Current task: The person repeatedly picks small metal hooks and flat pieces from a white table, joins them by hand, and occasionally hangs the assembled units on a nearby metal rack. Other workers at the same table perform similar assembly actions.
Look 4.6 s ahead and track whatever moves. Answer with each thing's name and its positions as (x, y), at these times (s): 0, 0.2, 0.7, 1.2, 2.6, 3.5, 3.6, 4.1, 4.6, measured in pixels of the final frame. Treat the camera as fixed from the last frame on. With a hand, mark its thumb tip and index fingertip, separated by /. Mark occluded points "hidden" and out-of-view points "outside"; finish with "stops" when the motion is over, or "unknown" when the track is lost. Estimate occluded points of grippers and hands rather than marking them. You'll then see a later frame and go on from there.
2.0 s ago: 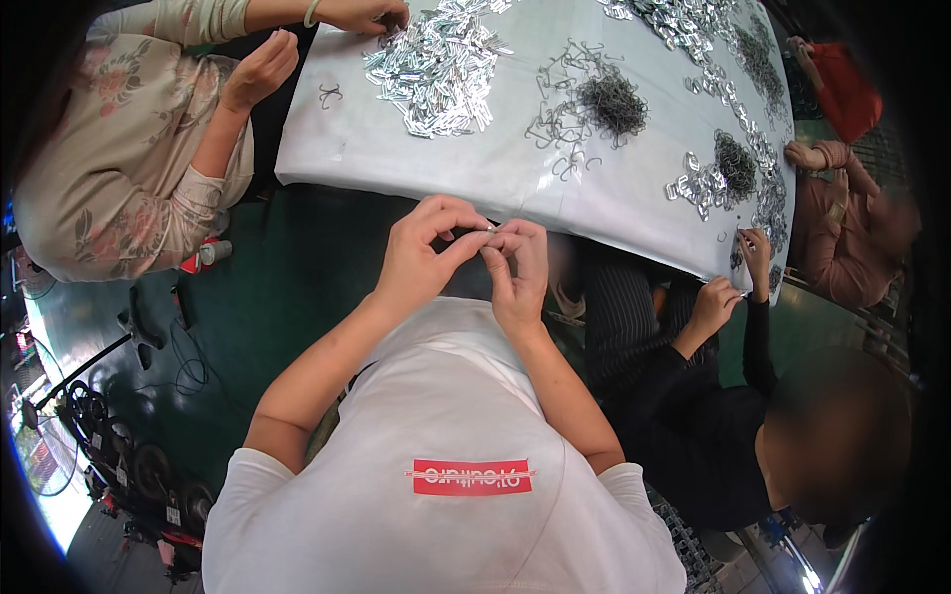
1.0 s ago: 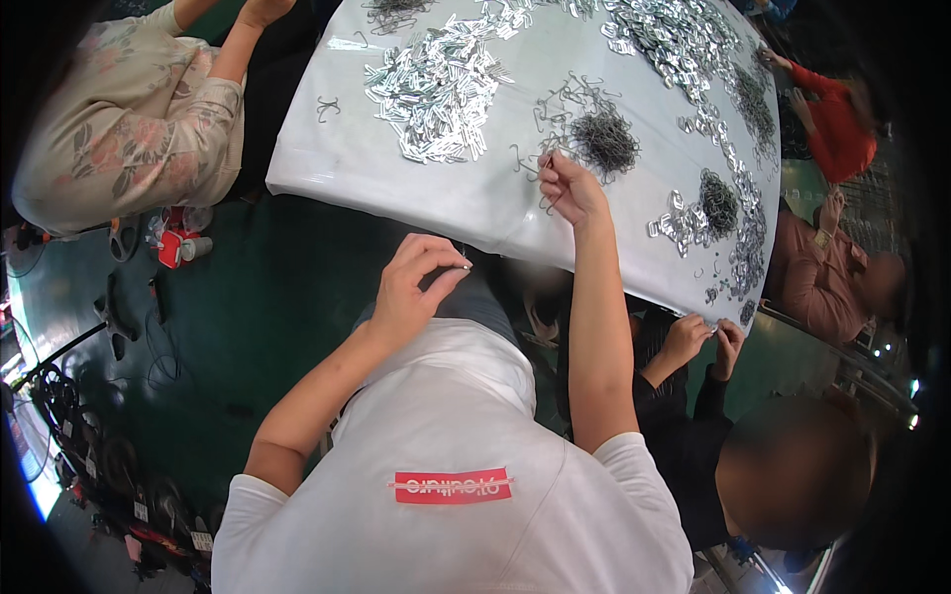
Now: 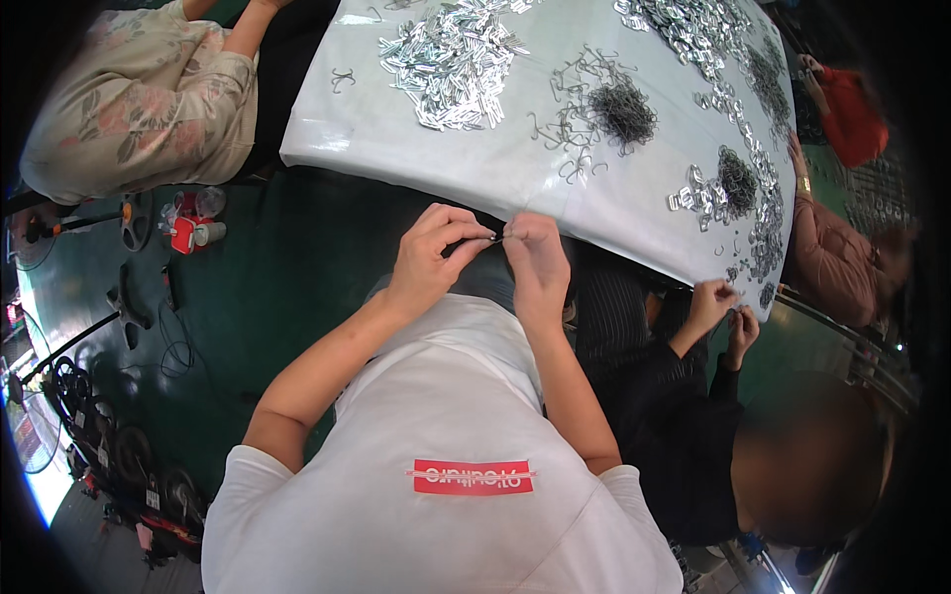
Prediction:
chain of metal hooks and flat pieces: (495, 238) (492, 225) (484, 214) (487, 217) (483, 232) (471, 242) (469, 239) (474, 235) (471, 231)
dark wire S-hook: (502, 238) (502, 238) (488, 214) hidden hidden hidden hidden hidden hidden
flat silver metal piece: hidden hidden hidden (486, 212) (483, 242) (469, 247) (465, 242) (471, 235) (472, 233)
dark wire S-hook: hidden hidden hidden hidden hidden (548, 92) (545, 110) (483, 238) (483, 240)
left hand: (478, 245)/(486, 232) (465, 199)/(469, 183) (474, 127)/(478, 116) (477, 211)/(480, 202) (476, 250)/(480, 237) (462, 254)/(466, 244) (460, 248)/(463, 237) (461, 243)/(469, 232) (451, 206)/(456, 187)
right hand: (507, 236)/(509, 234) (501, 240)/(504, 237) (497, 230)/(493, 224) (481, 235)/(486, 226) (553, 93)/(559, 94) (545, 96)/(552, 94) (545, 101)/(546, 105) (491, 230)/(489, 225) (485, 240)/(487, 237)

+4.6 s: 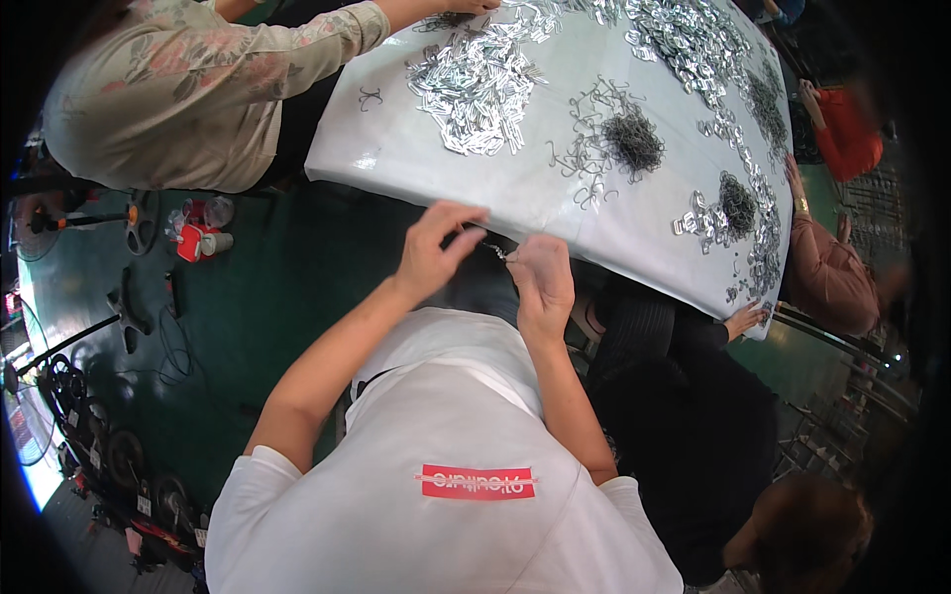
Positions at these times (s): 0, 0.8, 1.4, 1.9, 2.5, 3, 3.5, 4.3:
dark wire S-hook: (510, 260) (490, 251) hidden hidden hidden hidden hidden hidden
flat silver metal piece: hidden (482, 158) (503, 234) (501, 246) (500, 244) (507, 243) (502, 259) (507, 253)
dark wire S-hook: hidden hidden hidden hidden (575, 143) (555, 213) (512, 260) (518, 257)
left hand: (476, 227)/(482, 209) (474, 165)/(481, 151) (493, 238)/(501, 230) (494, 254)/(505, 242) (496, 251)/(506, 238) (499, 250)/(508, 236) (494, 264)/(504, 253) (480, 216)/(483, 205)
right hand: (511, 260)/(513, 257) (505, 258)/(498, 255) (495, 252)/(504, 243) (581, 185)/(583, 183) (578, 148)/(584, 149) (562, 206)/(559, 210) (523, 258)/(522, 255) (519, 259)/(525, 259)

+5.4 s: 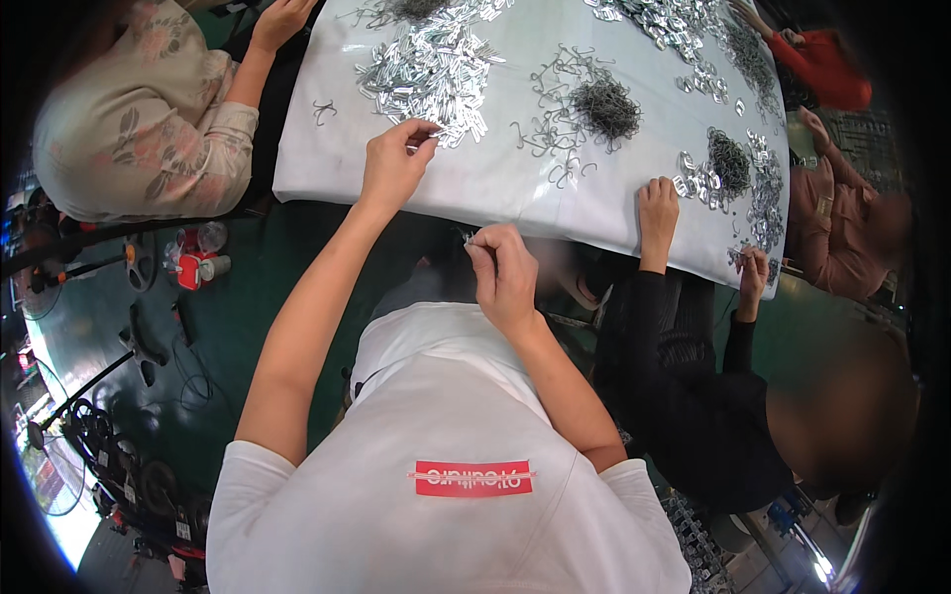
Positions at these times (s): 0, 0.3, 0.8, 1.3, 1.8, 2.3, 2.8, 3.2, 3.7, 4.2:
chain of metal hooks and flat pieces: (467, 241) (459, 244) (455, 242) (452, 243) (457, 241) (462, 240) (454, 233) (445, 244) (434, 258) (423, 279)
dark wire S-hook: (470, 238) (464, 244) (457, 239) (456, 243) (461, 238) (464, 237) (456, 235) (449, 243) hidden hidden
flat silver metal piece: hidden hidden hidden hidden hidden hidden (457, 209) (440, 241) (430, 263) (421, 279)
dark wire S-hook: hidden hidden hidden hidden hidden hidden hidden hidden (518, 131) (449, 195)
left hand: (431, 137)/(433, 127) (421, 120)/(419, 105) (418, 113)/(428, 90) (418, 106)/(420, 85) (425, 106)/(425, 96) (418, 103)/(426, 92) (450, 210)/(452, 202) (437, 248)/(439, 234) (426, 271)/(423, 260) (421, 287)/(413, 277)
right hand: (473, 244)/(479, 243) (469, 247)/(474, 247) (461, 244)/(466, 244) (461, 244)/(467, 245) (461, 242)/(467, 242) (466, 243)/(471, 243) (458, 240)/(464, 237) (457, 249)/(463, 242) (518, 132)/(531, 130) (454, 189)/(454, 190)

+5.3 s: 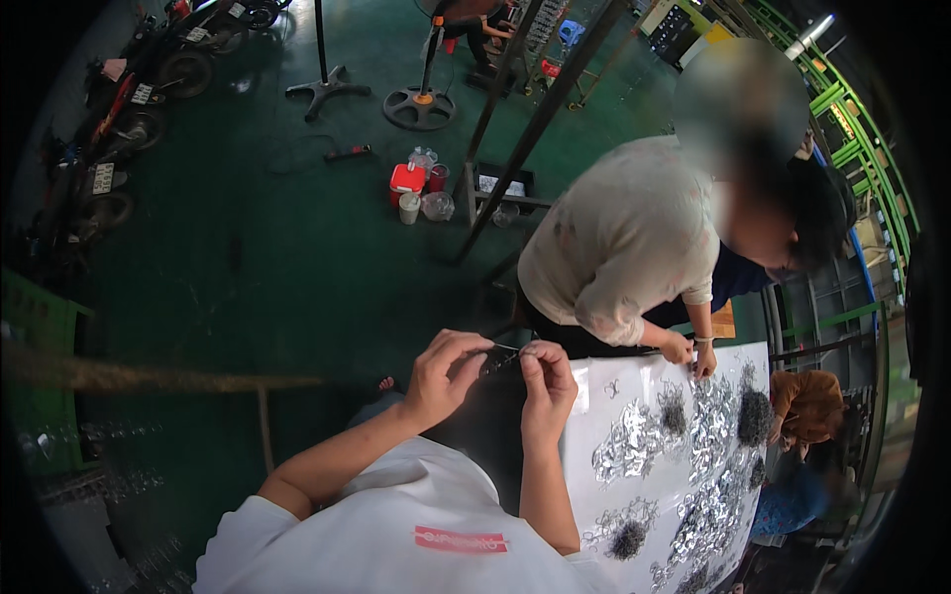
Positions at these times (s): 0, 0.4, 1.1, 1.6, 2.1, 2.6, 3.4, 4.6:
chain of metal hooks and flat pieces: (501, 362) (459, 244) (545, 57) (590, 47) (621, 57) (644, 47) (644, 44) (603, 105)
dark wire S-hook: (516, 350) (520, 139) outside outside outside hidden hidden hidden
left hand: (479, 358)/(487, 343) (408, 220)/(414, 206) (371, 117)/(374, 112) (405, 71)/(410, 68) (423, 70)/(428, 70) (431, 74)/(436, 73) (434, 72)/(440, 71) (423, 84)/(433, 77)
right hand: (526, 356)/(526, 356) (521, 143)/(522, 143) outside outside outside outside outside (524, 144)/(537, 145)

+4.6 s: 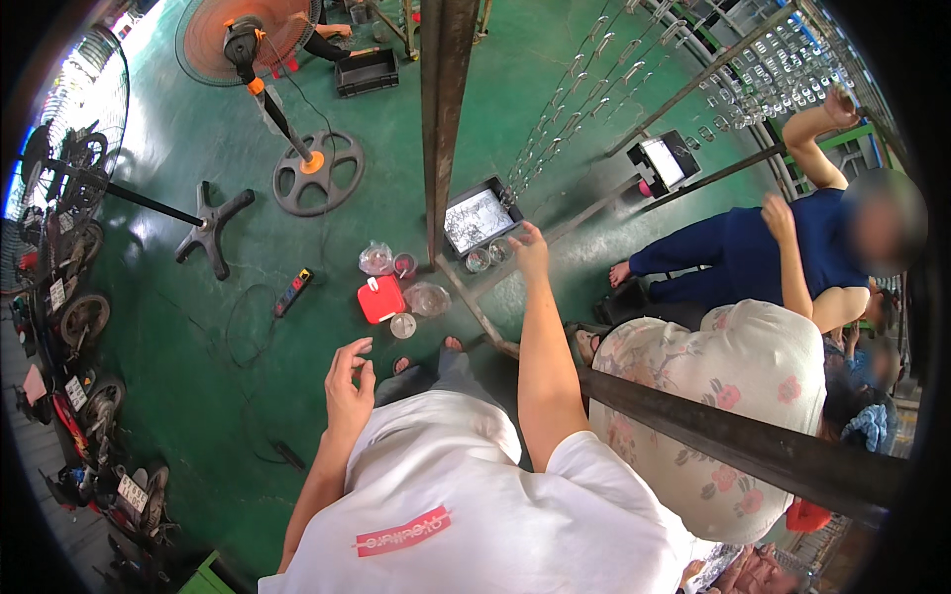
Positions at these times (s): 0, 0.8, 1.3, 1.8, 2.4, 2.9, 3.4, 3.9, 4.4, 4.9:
dark wire S-hook: hidden hidden hidden hidden hidden hidden (709, 502) (716, 534) (717, 525) (706, 524)
left hand: (368, 366)/(368, 343) (408, 419)/(416, 406) (570, 537)/(578, 532) (635, 552)/(638, 554) (680, 533)/(683, 532) (693, 494)/(697, 491) (707, 483)/(706, 479) (715, 534)/(717, 530) (714, 528)/(717, 523) (693, 513)/(695, 508)
right hand: (508, 239)/(523, 225) (482, 422)/(483, 415) (572, 521)/(574, 517) (638, 544)/(640, 540) (694, 521)/(694, 520) (688, 511)/(687, 512) (705, 503)/(706, 501) (717, 536)/(715, 533) (721, 525)/(717, 522) (712, 522)/(710, 520)

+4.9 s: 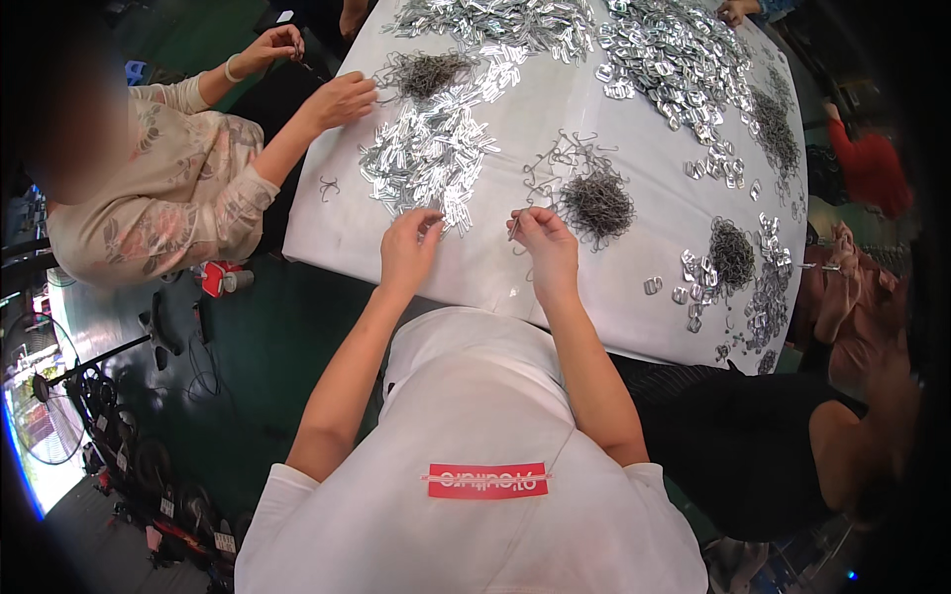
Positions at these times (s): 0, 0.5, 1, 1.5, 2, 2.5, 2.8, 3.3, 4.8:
dark wire S-hook: (514, 227) (512, 235) (515, 234) (521, 243) (519, 273) (500, 275) (500, 253) (488, 225) (473, 220)
flat silver metal piece: hidden hidden hidden hidden hidden hidden (492, 187) (494, 208) (465, 210)
left hand: (443, 227)/(440, 217) (454, 185)/(447, 169) (479, 204)/(472, 165) (473, 259)/(474, 219) (469, 210)/(471, 196) (492, 185)/(493, 179) (491, 190)/(490, 186) (488, 206)/(490, 204) (461, 220)/(464, 208)
right hand: (523, 215)/(521, 213) (522, 228)/(521, 227) (523, 229)/(522, 228) (535, 235)/(532, 233) (525, 272)/(524, 270) (507, 273)/(506, 270) (504, 250)/(504, 248) (489, 229)/(488, 225) (531, 176)/(537, 176)

